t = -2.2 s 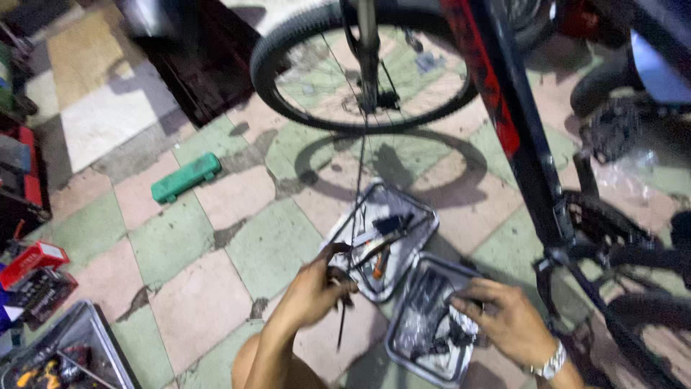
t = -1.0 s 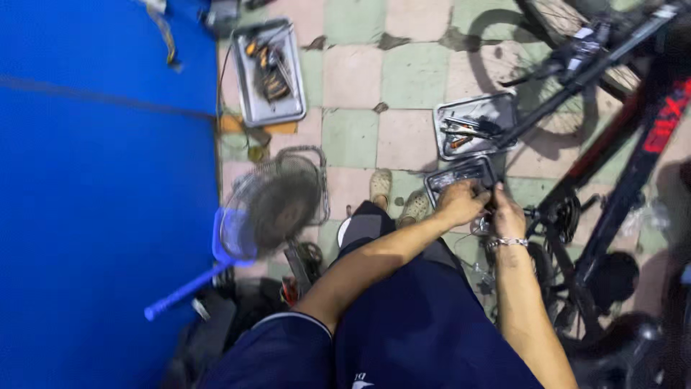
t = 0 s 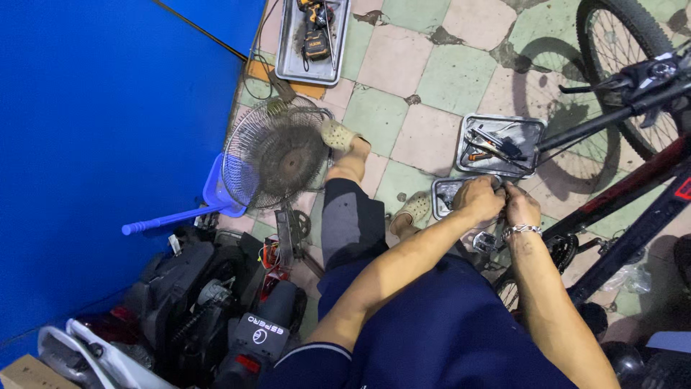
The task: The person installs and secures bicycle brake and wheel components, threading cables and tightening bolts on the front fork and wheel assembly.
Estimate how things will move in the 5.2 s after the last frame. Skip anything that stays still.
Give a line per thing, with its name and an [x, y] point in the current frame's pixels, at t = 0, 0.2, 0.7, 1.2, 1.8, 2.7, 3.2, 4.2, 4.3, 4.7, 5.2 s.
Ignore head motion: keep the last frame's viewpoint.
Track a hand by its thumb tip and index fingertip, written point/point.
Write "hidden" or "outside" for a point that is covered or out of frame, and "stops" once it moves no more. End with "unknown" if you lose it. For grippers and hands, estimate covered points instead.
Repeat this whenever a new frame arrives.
black brake cable housing: [529, 171] [540, 167] [500, 185] [477, 132] [480, 142] [513, 124] [520, 116] [522, 111] [524, 114] [513, 86] outside
left hand: [502, 194]/[495, 189] [504, 195]/[495, 188] [492, 197]/[482, 184] [458, 137]/[453, 138] [458, 133]/[454, 134] [466, 112]/[462, 115] [477, 91]/[470, 92] [494, 67]/[498, 83] [491, 65]/[495, 81] [487, 15]/[490, 27] outside
right hand: [508, 183]/[502, 188] [511, 186]/[504, 190] [502, 190]/[495, 196] [478, 179]/[478, 177] [480, 169]/[472, 161] [485, 127]/[479, 126] [485, 123]/[477, 122] [485, 127]/[485, 126] [477, 129]/[478, 128] [448, 108]/[457, 111] outside

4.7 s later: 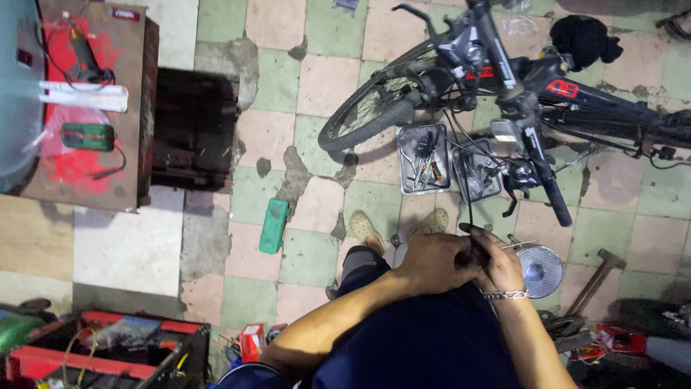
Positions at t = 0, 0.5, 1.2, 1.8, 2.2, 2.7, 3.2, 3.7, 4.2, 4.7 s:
black brake cable housing: [470, 205] [488, 248] [484, 254] [500, 233] [486, 244] [359, 176] [340, 116] [379, 184] [384, 189] [379, 186]
silver inner brake wire: hidden hidden [527, 220] [550, 241] [531, 252] [435, 235] [400, 169] [412, 192] [429, 214] [428, 212]
left hand: [478, 266]/[465, 254] [501, 272]/[493, 254] [482, 252]/[479, 234] [507, 241]/[505, 225] [501, 253]/[498, 234] [193, 102]/[221, 116] [392, 199]/[392, 193] [398, 208]/[400, 199] [395, 199]/[399, 196] [399, 199]/[399, 195]
right hand: [482, 244]/[475, 234] [488, 244]/[490, 229] [549, 221]/[516, 210] [593, 267]/[582, 238] [577, 269]/[578, 251] [426, 222]/[420, 225] [402, 176]/[399, 177] [420, 195]/[417, 193] [436, 218]/[436, 215] [438, 219]/[436, 217]

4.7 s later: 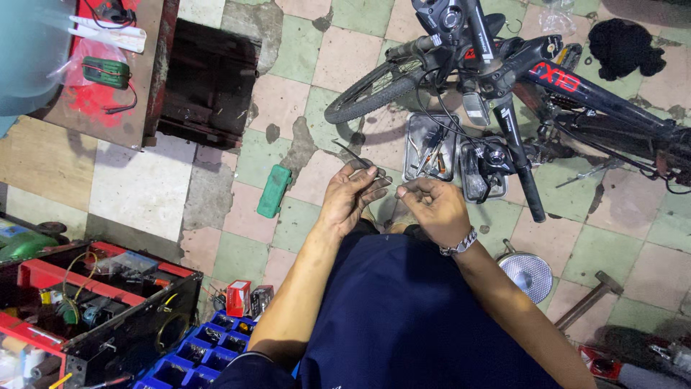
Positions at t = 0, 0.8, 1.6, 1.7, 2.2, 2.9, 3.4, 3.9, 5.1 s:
black brake cable housing: [352, 155] [333, 138] [326, 129] [327, 128] [317, 136] [328, 137] [320, 142] [301, 134] [346, 147]
silver inner brake wire: [393, 186] [383, 187] [384, 188] [380, 182] [381, 189] [386, 189] [386, 177] [382, 169] [394, 187]
left hand: [370, 170]/[372, 167] [374, 173]/[364, 162] [367, 169]/[359, 157] [369, 168]/[360, 153] [356, 164]/[343, 152] [370, 175]/[358, 161] [350, 156]/[338, 149] [331, 145]/[319, 143] [379, 176]/[367, 165]
right hand: [401, 193]/[402, 192] [397, 202]/[394, 199] [396, 205]/[399, 194] [394, 199]/[390, 202] [412, 213]/[410, 202] [403, 197]/[403, 196] [408, 198]/[409, 199] [422, 184]/[411, 190] [408, 196]/[404, 193]

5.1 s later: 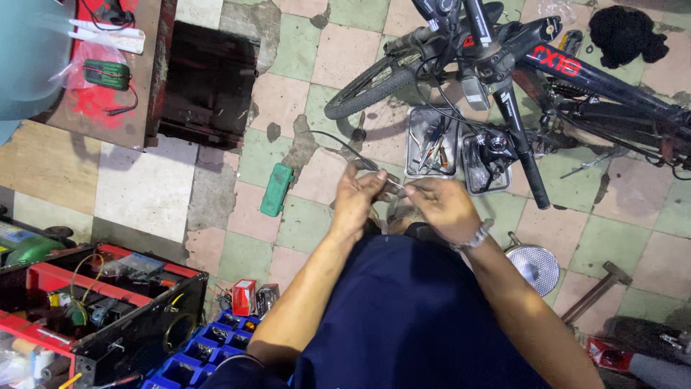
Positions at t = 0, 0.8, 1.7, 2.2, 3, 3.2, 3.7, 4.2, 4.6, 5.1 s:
black brake cable housing: [345, 146] [359, 161] [401, 181] [450, 214] [493, 246] [494, 243] [460, 213] [430, 197] [428, 141] [406, 156]
silver inner brake wire: [395, 184] [399, 189] [434, 147] [615, 80] [301, 127] [304, 132] [439, 167] [446, 143] [426, 119] [406, 129]
black bicycle with red lettering: [557, 63] [557, 63] [557, 63] [557, 63] [557, 63] [557, 63] [557, 63] [557, 63] [557, 63] [566, 99]
left hand: [379, 174]/[368, 163] [388, 181]/[381, 178] [351, 174]/[358, 191] [349, 171]/[354, 172] [323, 149]/[328, 139] [321, 152]/[327, 145] [428, 156]/[431, 133] [451, 142]/[451, 139] [427, 106]/[430, 97] outside
right hand: [409, 193]/[405, 189] [407, 194]/[407, 189] [417, 162]/[413, 155] [584, 153]/[567, 166] [622, 189]/[607, 200] [620, 180]/[609, 180] [460, 189]/[449, 174] [439, 162]/[437, 162] [420, 137]/[429, 118] [397, 147]/[409, 128]

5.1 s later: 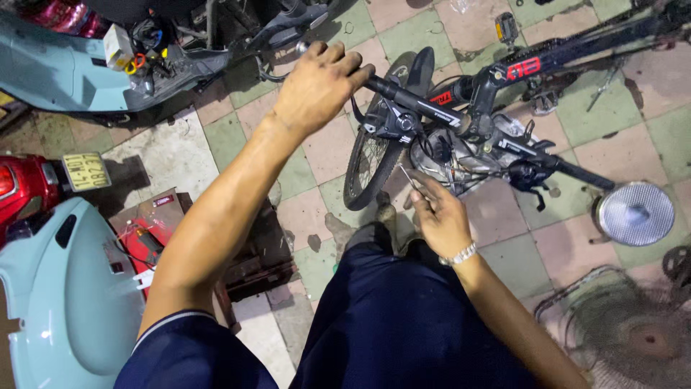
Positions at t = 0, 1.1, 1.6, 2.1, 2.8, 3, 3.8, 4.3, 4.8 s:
black brake cable housing: [423, 197] [457, 213] [454, 219] [466, 218] [462, 215] [484, 236] [428, 219] [422, 183] [426, 197]
silver inner brake wire: [407, 176] [392, 178] [395, 179] [403, 180] [422, 183] [419, 181] [420, 155] [411, 147] [414, 139]
black bicycle with red lettering: [520, 69] [470, 131] [472, 133] [472, 130] [505, 76] stops
left hand: [351, 84]/[366, 70] [376, 114]/[394, 105] [373, 115]/[394, 107] [369, 136]/[396, 101] [395, 218]/[398, 197] [409, 186]/[415, 179] [419, 143]/[415, 147] [408, 141]/[407, 136] [405, 143]/[405, 137]
right hand: [411, 195]/[409, 173] [386, 192]/[395, 176] [393, 193]/[404, 179] [397, 195]/[408, 184] [428, 196]/[433, 192] [425, 191]/[430, 184] [418, 169]/[417, 164] [419, 163]/[416, 159] [425, 133]/[407, 139]

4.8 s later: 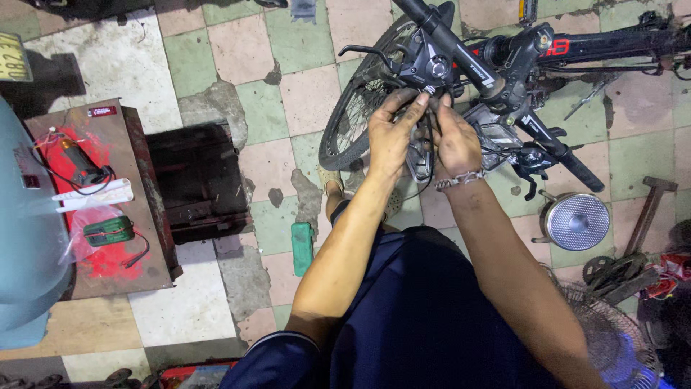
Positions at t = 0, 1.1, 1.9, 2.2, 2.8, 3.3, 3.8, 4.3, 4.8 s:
black brake cable housing: [431, 168] [422, 157] [427, 152] [425, 151] [421, 152] [423, 152] [420, 154] stops
right hand: [448, 96]/[423, 98] [441, 95]/[431, 93] [427, 112]/[427, 110] [432, 109]/[440, 98] [426, 110]/[436, 92] [429, 111]/[438, 94] [425, 113]/[434, 112] [427, 113]/[433, 108] [427, 113]/[437, 99]

